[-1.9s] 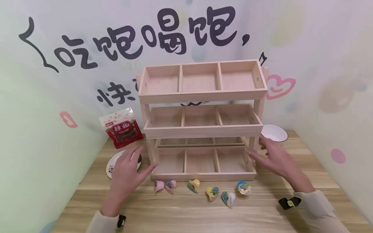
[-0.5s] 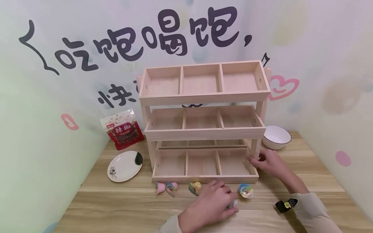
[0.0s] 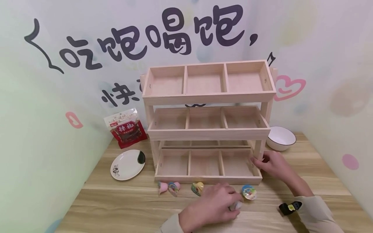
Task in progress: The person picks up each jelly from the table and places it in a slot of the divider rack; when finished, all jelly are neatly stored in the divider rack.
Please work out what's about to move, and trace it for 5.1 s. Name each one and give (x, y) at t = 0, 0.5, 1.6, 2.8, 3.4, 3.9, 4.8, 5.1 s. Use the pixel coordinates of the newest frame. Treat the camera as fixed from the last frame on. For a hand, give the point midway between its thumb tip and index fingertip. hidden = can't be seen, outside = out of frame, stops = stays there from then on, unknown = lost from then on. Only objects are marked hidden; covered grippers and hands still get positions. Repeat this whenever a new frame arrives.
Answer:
pale lilac jelly cup: (236, 205) (228, 180) (232, 165) (233, 166) (233, 166) (231, 168) (229, 166) (229, 166)
left hand: (239, 205) (231, 181) (234, 167) (233, 169) (234, 170) (233, 171) (248, 190) (251, 197)

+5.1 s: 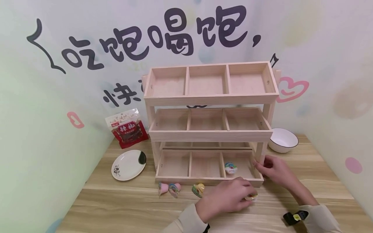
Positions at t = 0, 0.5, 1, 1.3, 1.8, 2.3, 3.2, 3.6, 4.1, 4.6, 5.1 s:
pale yellow jelly cup: (251, 197) (251, 198) (252, 195) (251, 184) (244, 168) stops
left hand: (252, 199) (253, 202) (256, 199) (256, 186) (248, 170) (248, 169) (247, 171) (246, 172) (244, 171) (234, 175) (222, 189)

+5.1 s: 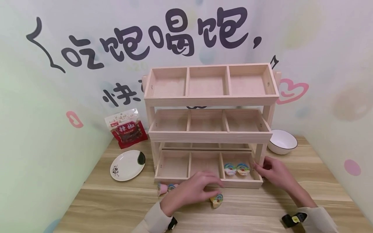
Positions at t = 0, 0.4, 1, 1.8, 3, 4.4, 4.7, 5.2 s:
orange-yellow jelly cup: (216, 200) (217, 201) (219, 193) (213, 167) stops
left hand: (222, 190) (221, 206) (222, 194) (216, 167) (217, 169) (199, 176) (196, 186) (202, 194)

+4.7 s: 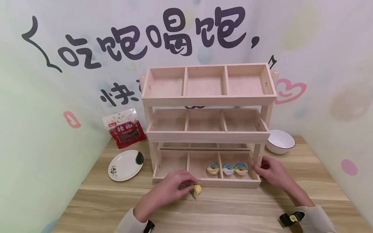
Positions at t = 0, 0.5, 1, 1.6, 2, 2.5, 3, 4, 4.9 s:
orange-yellow jelly cup: (196, 190) (201, 195) (205, 197) (205, 198) (203, 200) (204, 193) (198, 167) (198, 169) (200, 169)
left hand: (194, 186) (200, 194) (205, 197) (206, 202) (206, 203) (207, 193) (202, 168) (202, 170) (204, 171)

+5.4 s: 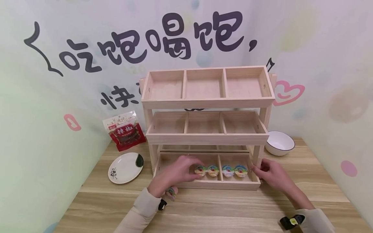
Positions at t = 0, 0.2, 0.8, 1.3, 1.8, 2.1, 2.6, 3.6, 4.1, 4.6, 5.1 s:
pink jelly cup: (172, 192) (172, 192) (172, 192) (172, 192) (173, 197) (176, 197) (179, 196) (180, 179) (180, 170) stops
left hand: (202, 172) (196, 173) (179, 181) (174, 190) (175, 195) (178, 192) (184, 198) (185, 180) (184, 170) stops

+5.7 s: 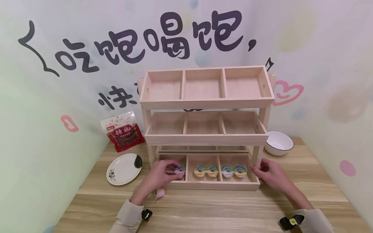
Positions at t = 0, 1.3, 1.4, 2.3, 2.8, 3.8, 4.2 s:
pink jelly cup: (160, 193) (159, 193) (159, 193) (163, 196) (168, 197) (166, 164) (164, 166)
left hand: (181, 172) (160, 187) (159, 190) (166, 199) (173, 198) (176, 166) (174, 166)

